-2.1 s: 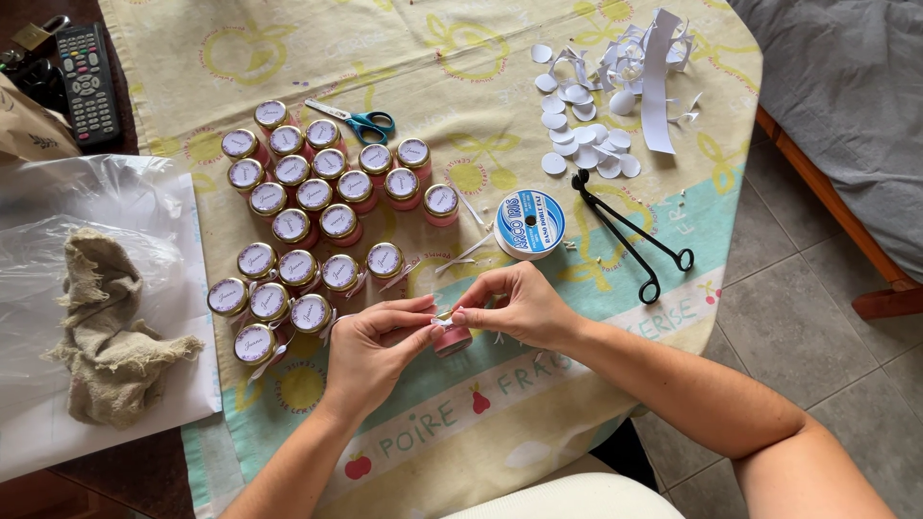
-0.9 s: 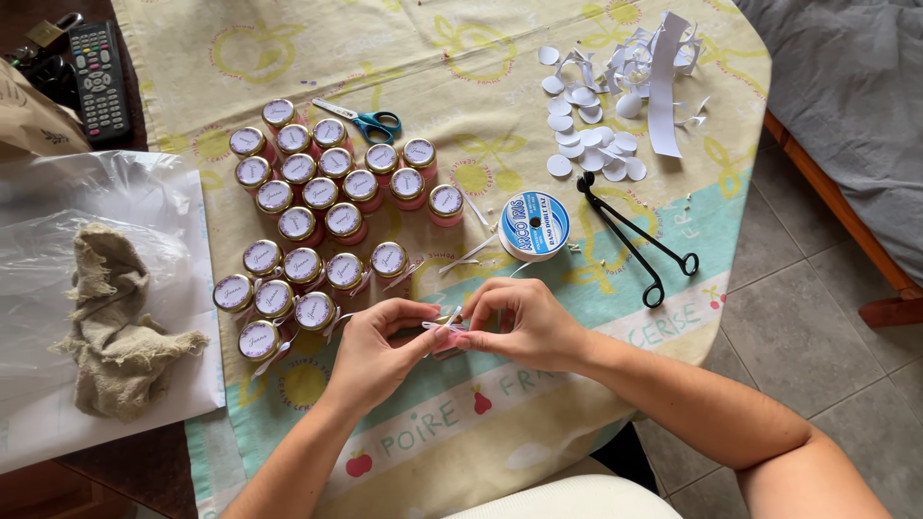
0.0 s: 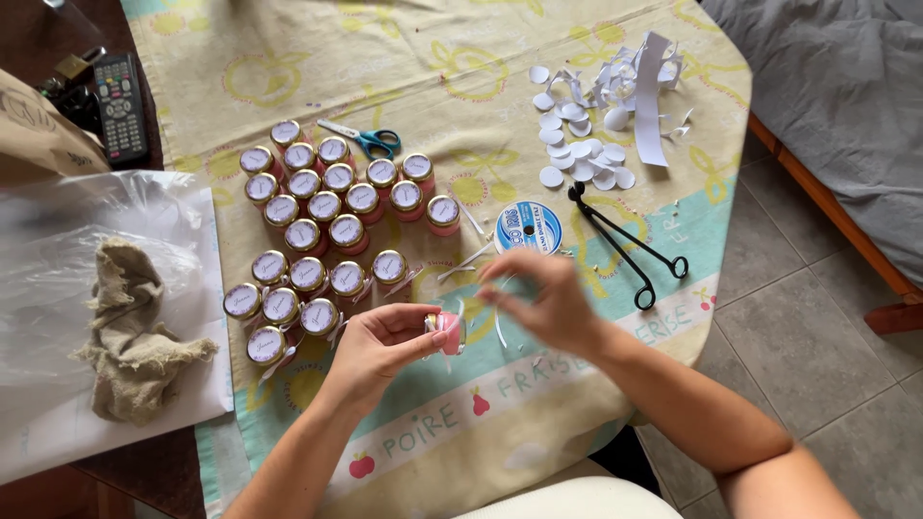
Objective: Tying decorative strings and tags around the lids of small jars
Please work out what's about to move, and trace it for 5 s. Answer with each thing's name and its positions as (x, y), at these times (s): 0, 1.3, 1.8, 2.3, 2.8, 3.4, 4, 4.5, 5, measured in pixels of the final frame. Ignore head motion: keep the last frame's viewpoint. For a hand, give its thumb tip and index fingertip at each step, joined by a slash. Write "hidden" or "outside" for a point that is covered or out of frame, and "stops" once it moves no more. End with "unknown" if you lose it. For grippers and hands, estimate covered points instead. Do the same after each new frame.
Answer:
small pink jar with gold lid: (444, 332) (439, 316) (447, 325) (445, 325) (441, 320) (405, 340) (380, 327) (357, 316) (357, 316)
small pink jar with gold lid: (443, 215) (443, 215) (443, 215) (443, 215) (443, 215) (443, 215) (443, 215) (451, 214) (478, 360)
black wick trimmer: (629, 245) (693, 380) (550, 355) (539, 357) (612, 272) (627, 251) (621, 248) stops
left hand: (448, 339)/(440, 309) (435, 328)/(430, 301) (449, 342)/(440, 310) (450, 342)/(441, 310) (441, 335)/(433, 302) (421, 367)/(412, 319) (396, 328)/(401, 284) (441, 212)/(451, 213) (485, 379)/(480, 366)
right hand: (477, 294)/(484, 282) (662, 379)/(653, 351) (600, 401)/(584, 381) (588, 407)/(579, 386) (628, 328)/(642, 311) (650, 306)/(668, 251) (652, 294)/(664, 256) (593, 325)/(598, 307) (532, 277)/(548, 283)

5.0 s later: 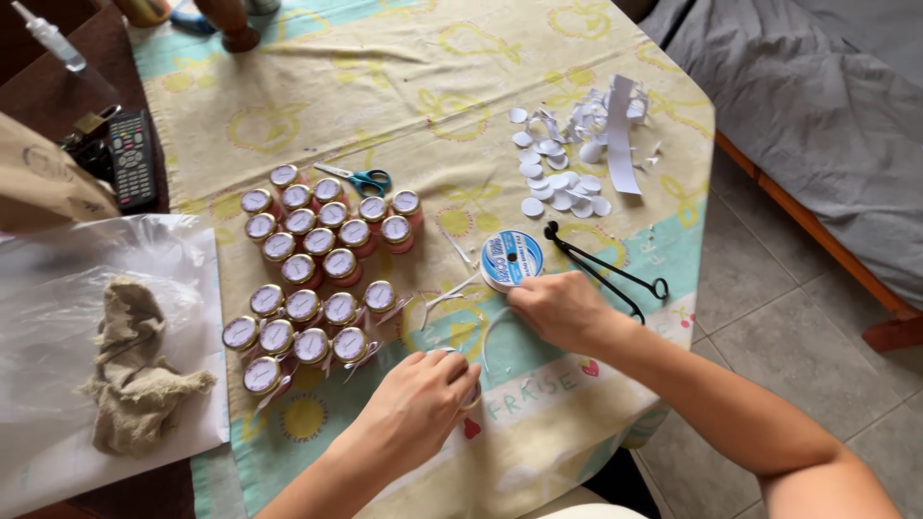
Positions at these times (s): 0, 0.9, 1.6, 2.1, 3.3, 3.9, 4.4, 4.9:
small pink jar with gold lid: (464, 386) (461, 362) stops
black wick trimmer: (606, 271) (606, 271) (606, 271) (606, 271) (600, 276) (599, 331) (594, 322) (610, 297)
length of thin white ribbon: hidden (509, 316) (558, 382) (534, 363) (517, 357) stops
left hand: (471, 404)/(465, 391) (447, 381)/(468, 346) (461, 375)/(469, 339) (512, 302)/(521, 291) (514, 297)/(524, 275) (521, 312)/(527, 273) (520, 314)/(524, 273) (523, 315)/(518, 246)
right hand: (516, 304)/(531, 310) (526, 306)/(523, 312) (590, 286)/(587, 286) (544, 289)/(548, 294) (637, 322)/(635, 285) (652, 352)/(637, 356) (640, 338)/(633, 352) (643, 332)/(640, 327)

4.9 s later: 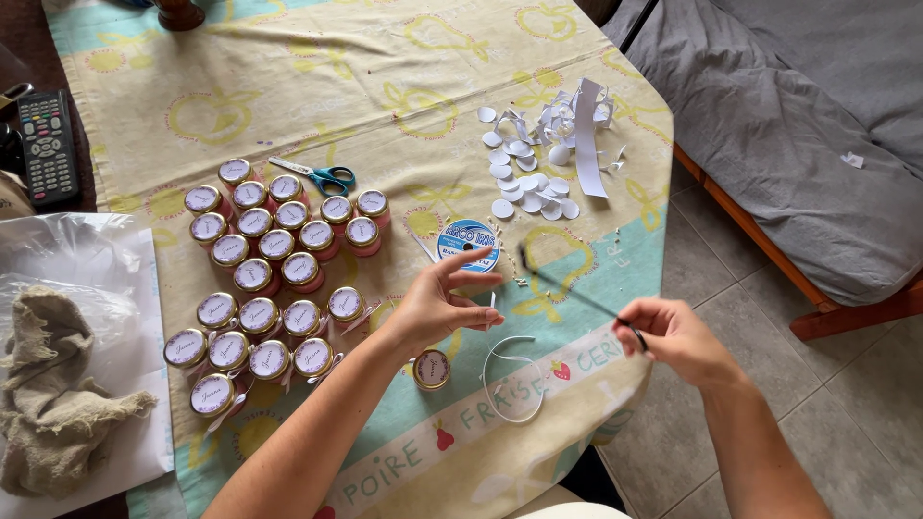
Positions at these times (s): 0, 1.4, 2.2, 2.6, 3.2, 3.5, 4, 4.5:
length of thin white ribbon: (487, 366) (444, 459) (449, 361) (440, 404) (436, 361) (419, 337) (415, 348) (422, 358)
left hand: (498, 320)/(492, 250) (433, 475)/(448, 464) (393, 390)/(392, 396) (432, 423)/(430, 435) (404, 400)/(416, 373) (400, 354)/(407, 342) (417, 358)/(415, 361) (394, 356)/(389, 362)
right hand: (614, 334)/(610, 328) (455, 463)/(453, 460) (474, 372)/(483, 373) (451, 423)/(463, 426) (458, 361)/(449, 348) (432, 343)/(423, 325) (429, 345)/(413, 342) (451, 354)/(451, 349)

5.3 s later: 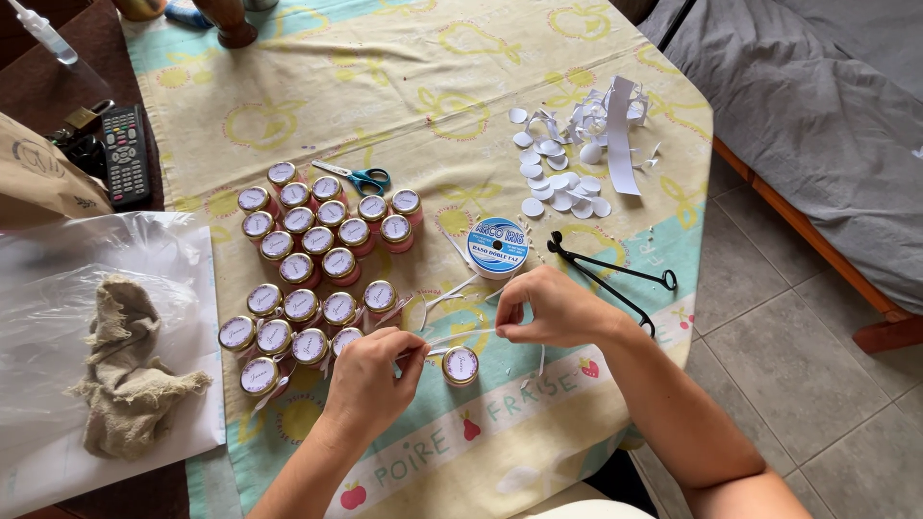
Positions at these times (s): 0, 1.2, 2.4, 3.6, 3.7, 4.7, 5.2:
length of thin white ribbon: (461, 339) (465, 352) (461, 396) (461, 401) (465, 400) (467, 400) (472, 396)
left hand: (423, 351)/(423, 353) (428, 380)/(429, 385) (461, 384)/(459, 394) (460, 380)/(463, 390) (463, 378)/(467, 387) (466, 377)/(467, 382) (478, 399)/(471, 400)
right hand: (500, 333)/(503, 334) (497, 363)/(506, 363) (454, 419)/(468, 414) (476, 408)/(498, 397) (470, 435)/(485, 409) (466, 430)/(474, 430) (482, 387)/(475, 380)

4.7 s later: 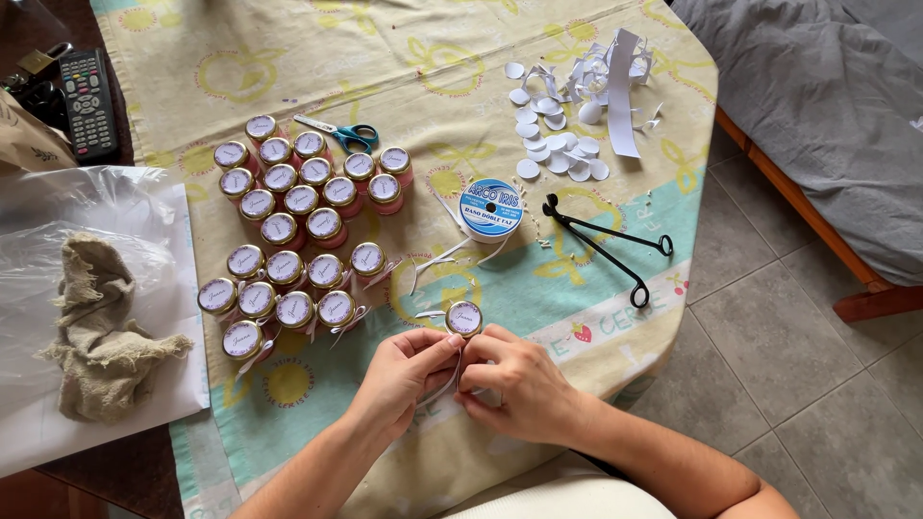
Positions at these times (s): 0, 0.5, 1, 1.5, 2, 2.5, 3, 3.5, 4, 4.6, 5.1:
small pink jar with gold lid: (463, 319) (463, 319) (463, 319) (463, 319) (463, 319) (463, 319) (463, 319) (463, 319) (463, 319) (446, 342) (444, 322)
length of thin white ribbon: (459, 363) (464, 359) (469, 378) (467, 369) (465, 353) (466, 365) (462, 353) (459, 365) (450, 345) (451, 335) (430, 367)
left hand: (458, 341)/(459, 345) (470, 362)/(462, 363) (472, 380)/(466, 369) (478, 407)/(475, 388) (469, 408)/(472, 405) (473, 420)/(474, 422) (451, 387)/(471, 365) (449, 368)/(456, 350) (415, 359)/(425, 355) (408, 348)/(414, 352) (427, 332)/(442, 334)
right hand: (457, 392)/(465, 392) (475, 350)/(468, 343) (448, 353)/(462, 353) (467, 339)/(461, 346) (493, 368)/(481, 368) (472, 376)/(465, 368) (465, 370)/(472, 379) (462, 372)/(465, 367) (472, 341)/(480, 338) (490, 325)/(504, 328) (485, 362)/(494, 367)

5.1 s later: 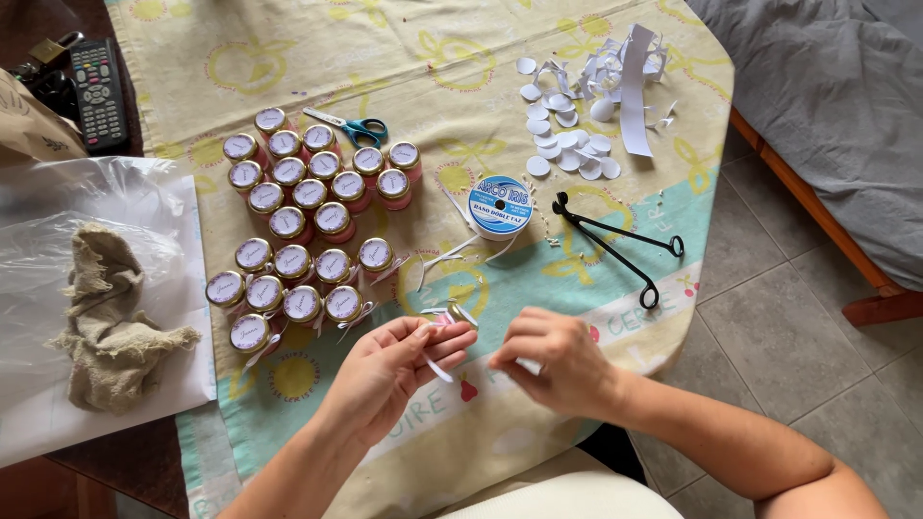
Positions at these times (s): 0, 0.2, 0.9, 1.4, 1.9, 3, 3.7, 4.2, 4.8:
length of thin white ribbon: (434, 363) (469, 353) (471, 325) (471, 349) (471, 348) (469, 349) (457, 329) (453, 329) (450, 319)
left hand: (431, 328)/(446, 330) (462, 352)/(460, 357) (459, 363)/(462, 309) (473, 351)/(464, 325) (469, 343)/(462, 337) (467, 342)/(465, 334) (450, 324)/(447, 321) (448, 332)/(442, 330) (428, 311)/(436, 331)
right hand: (490, 360)/(498, 365) (477, 377)/(480, 377) (472, 319)/(491, 326) (468, 329)/(475, 339) (465, 333)/(463, 336) (459, 328)/(458, 334) (457, 331)/(458, 335) (457, 325)/(457, 330) (468, 323)/(468, 328)

